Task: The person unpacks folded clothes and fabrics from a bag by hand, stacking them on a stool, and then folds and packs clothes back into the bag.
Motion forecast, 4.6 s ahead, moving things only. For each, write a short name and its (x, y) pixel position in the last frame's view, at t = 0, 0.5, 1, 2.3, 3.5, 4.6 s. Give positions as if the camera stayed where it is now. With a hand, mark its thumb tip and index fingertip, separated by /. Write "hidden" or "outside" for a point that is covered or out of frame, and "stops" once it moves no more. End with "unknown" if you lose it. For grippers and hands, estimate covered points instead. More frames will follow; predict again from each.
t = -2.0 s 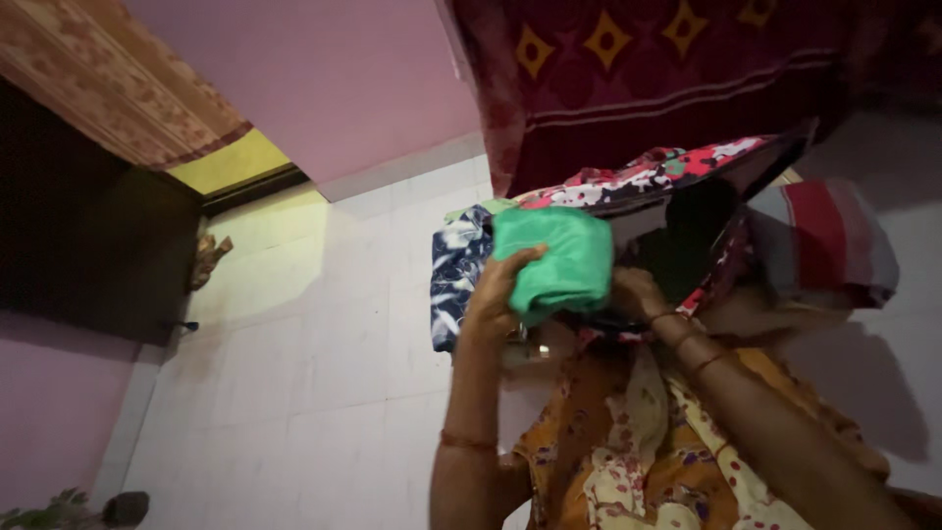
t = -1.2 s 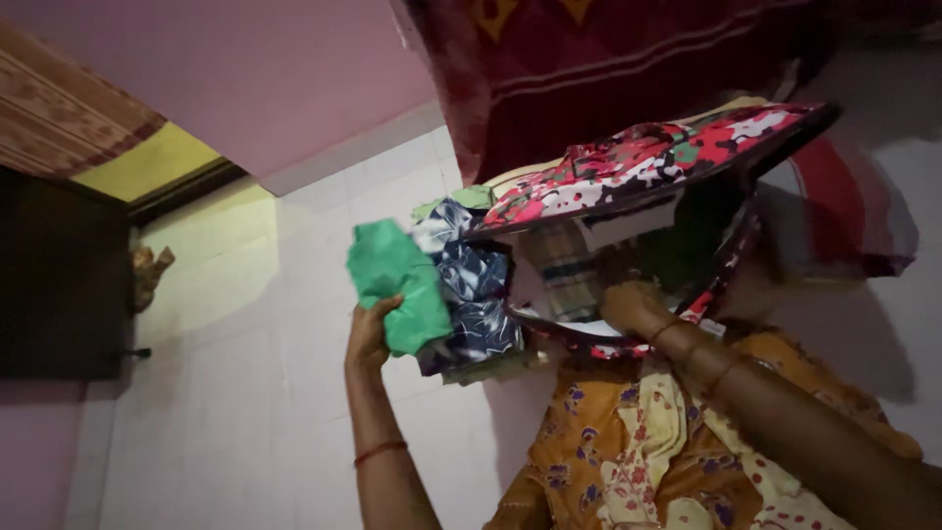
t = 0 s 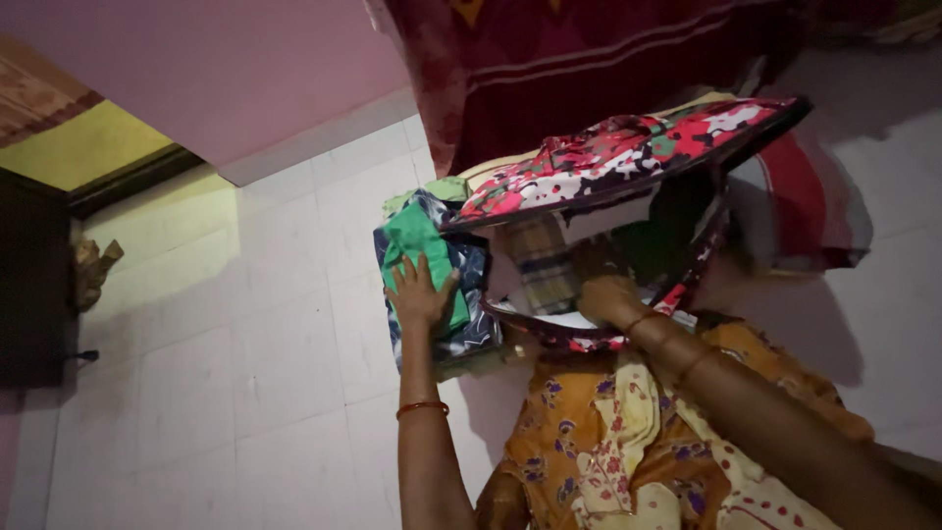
olive green folded cloth: (665, 228) (665, 228) (665, 228) (663, 208) (690, 190) (855, 359)
floral zippered bag: (603, 224) (608, 213) (635, 226) (648, 224) (651, 210) (687, 236)
left hand: (454, 274)/(417, 252) (543, 228)/(537, 224) (596, 207)/(588, 174) (644, 249)/(644, 249) (652, 180)/(648, 196) (801, 327)/(764, 296)
right hand: (585, 302)/(594, 302) (599, 309)/(609, 304) (710, 340)/(727, 318) (762, 368)/(732, 311) (734, 350)/(724, 301) (935, 328)/(856, 285)

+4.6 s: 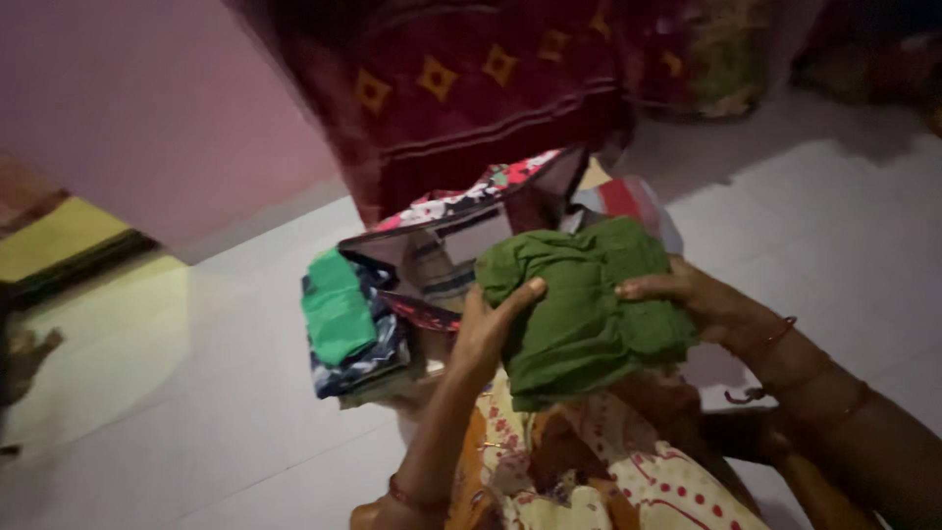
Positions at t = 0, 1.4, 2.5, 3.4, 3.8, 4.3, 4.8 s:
olive green folded cloth: (586, 309) (632, 216) stops
yellow and blue plaid cloth: (445, 272) (445, 272) (467, 301) (460, 297) (470, 267) (473, 319) (302, 428)
floral zippered bag: (464, 236) (468, 250) (461, 270) (467, 269) (480, 252) stops
left hand: (535, 286)/(532, 276) (493, 368)/(483, 329) (447, 347)/(443, 330) (472, 355)/(473, 356) (396, 324)/(437, 321) (423, 332)/(423, 308) (256, 421)/(262, 405)
right hand: (629, 282)/(606, 269) (633, 222)/(624, 221) (488, 287)/(498, 286) (488, 290)/(481, 298) (504, 267)/(496, 264) (528, 319)/(515, 318) (345, 414)/(325, 387)

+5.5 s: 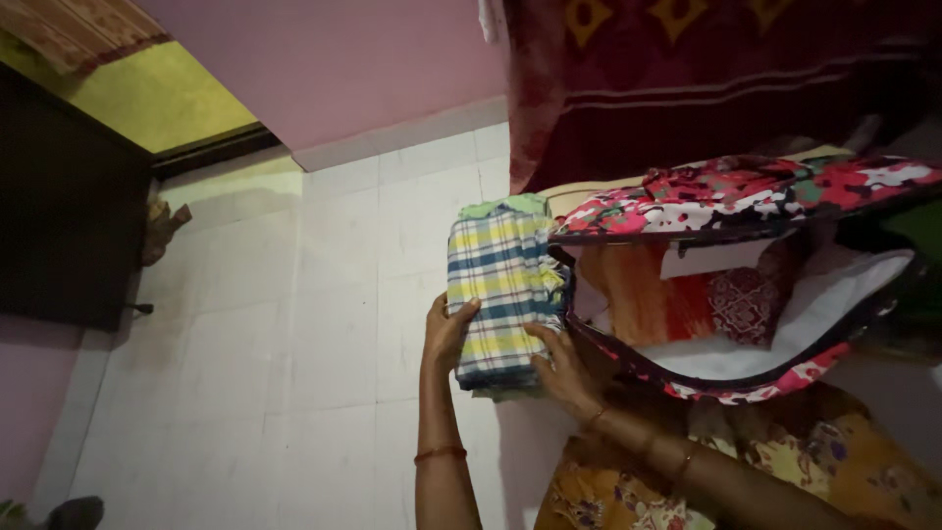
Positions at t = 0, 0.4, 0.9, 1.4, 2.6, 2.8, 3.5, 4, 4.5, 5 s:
yellow and blue plaid cloth: (500, 299) (502, 300) (583, 332) stops
shiny orange and red cloth: (648, 297) (648, 297) (648, 297) (648, 297) (657, 273) (675, 276) (914, 512) (512, 407) (520, 294) (543, 308)
floral zippered bag: (721, 272) (721, 272) (721, 272) (729, 262) (757, 271) (826, 287) (826, 287) (744, 278) (749, 272) (755, 281)
left hand: (478, 300)/(474, 287) (474, 310)/(450, 283) (566, 300)/(545, 281) (690, 399)/(693, 378) (748, 413)/(733, 360) (708, 352)/(703, 337) (732, 441)/(693, 374) (451, 356)/(430, 312) (488, 315)/(485, 291) (460, 323)/(424, 314)
right hand: (534, 357)/(526, 325) (528, 359)/(528, 326) (668, 426)/(655, 413) (679, 262)/(676, 256) (686, 257)/(673, 257) (700, 252)/(689, 251) (849, 444)/(797, 390) (712, 419)/(707, 377) (714, 398)/(712, 365) (725, 414)/(716, 384)

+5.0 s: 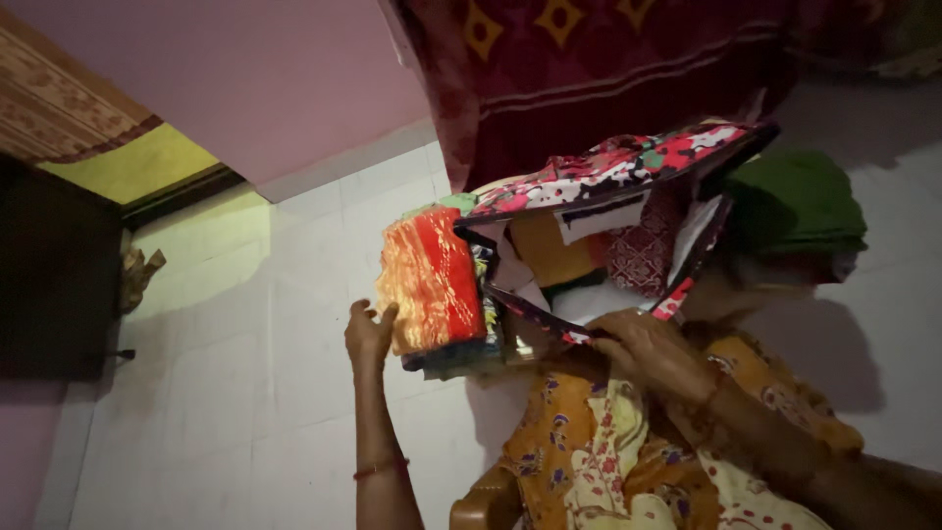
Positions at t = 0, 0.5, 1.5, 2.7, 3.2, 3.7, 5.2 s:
yellow cloth with red border: (556, 250) (552, 230) (539, 251) (543, 323) (418, 340) (403, 279) (423, 270)
floral zippered bag: (606, 233) (610, 220) (585, 221) (599, 231) (611, 256) (594, 243) (587, 228)
left hand: (395, 307)/(364, 304) (557, 333)/(571, 303) (554, 355)/(555, 326) (511, 298)/(555, 292) (406, 346)/(401, 320) (382, 284)/(388, 270) (558, 349)/(559, 324)
right hand: (598, 344)/(593, 322) (566, 252)/(573, 245) (565, 253)/(562, 241) (586, 321)/(553, 306) (598, 378)/(579, 351) (618, 357)/(603, 342) (611, 238)/(614, 229)

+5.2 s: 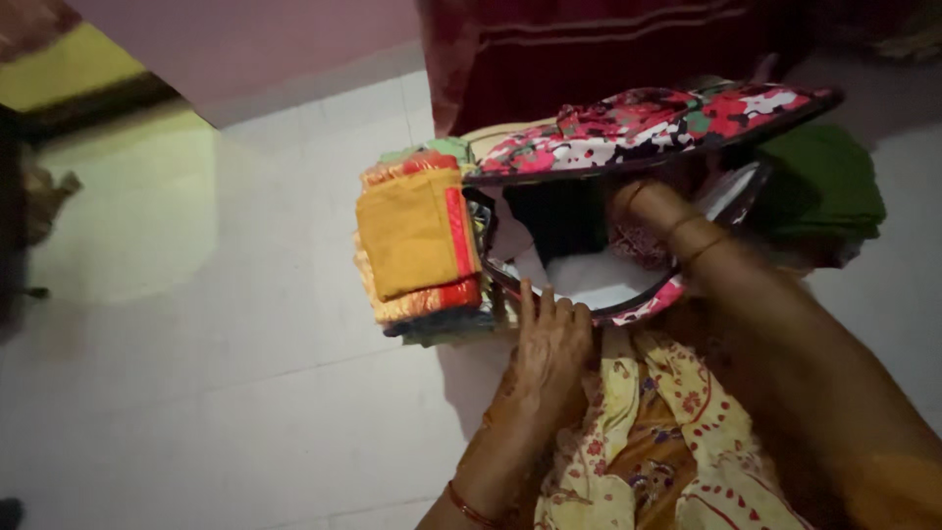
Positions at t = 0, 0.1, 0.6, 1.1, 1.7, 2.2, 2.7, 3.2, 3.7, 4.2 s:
maroon and white patterned cloth: (640, 236) (644, 231) (641, 234) (650, 237) (641, 242) (622, 243) (629, 239) (669, 254) (708, 264) (627, 306)
floral zippered bag: (621, 203) (625, 199) (624, 213) (641, 210) (638, 215) (636, 213) (666, 223) (660, 184) stops
left hand: (571, 332)/(575, 305) (571, 357)/(573, 313) (582, 348)/(588, 304) (578, 335)/(589, 302) (581, 339)/(586, 312) (572, 381)/(583, 315) (597, 344)/(608, 315) (590, 250)/(596, 250) (737, 337)/(668, 245) (662, 382)/(632, 330)
right hand: (615, 212)/(618, 202) (633, 204)/(636, 192) (626, 229)/(627, 213) (650, 232)/(649, 213) (672, 196)/(688, 176) (652, 203)/(668, 180) (640, 203)/(656, 173) (706, 246)/(697, 199) (750, 347)/(753, 271) (698, 304)/(666, 251)

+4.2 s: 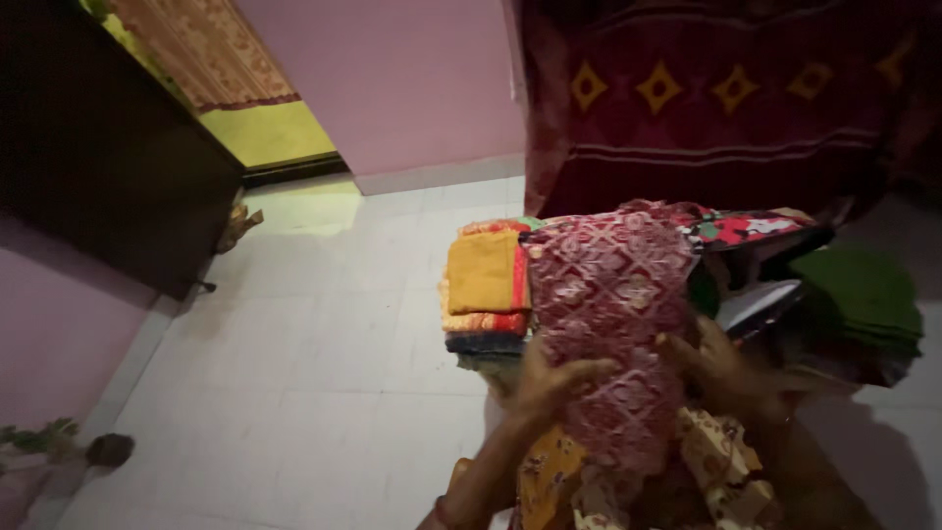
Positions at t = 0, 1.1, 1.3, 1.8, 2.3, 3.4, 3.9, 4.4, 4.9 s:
maroon and white patterned cloth: (611, 331) (471, 284) (469, 280) (472, 273) stops
green cloth with gold trim: hidden (653, 303) (653, 303) (653, 303) (653, 303) (669, 312) (665, 316) stops
floral zippered bag: (729, 272) (647, 283) (643, 283) (646, 281) (650, 282) (645, 289) stops
left hand: (611, 366)/(602, 337) (459, 264)/(463, 271) (460, 265)/(424, 273) (500, 277)/(465, 248) (579, 316)/(563, 284) (613, 390)/(626, 359) (603, 397)/(624, 362) (612, 382)/(623, 360) (634, 366)/(626, 333)
right hand: (663, 332)/(651, 298) (640, 367)/(635, 348) (639, 364)/(633, 345) (645, 365)/(640, 345) (660, 323)/(654, 310) (616, 290)/(633, 281) (629, 292)/(644, 283) (637, 291)/(650, 284) (653, 297)/(660, 291)

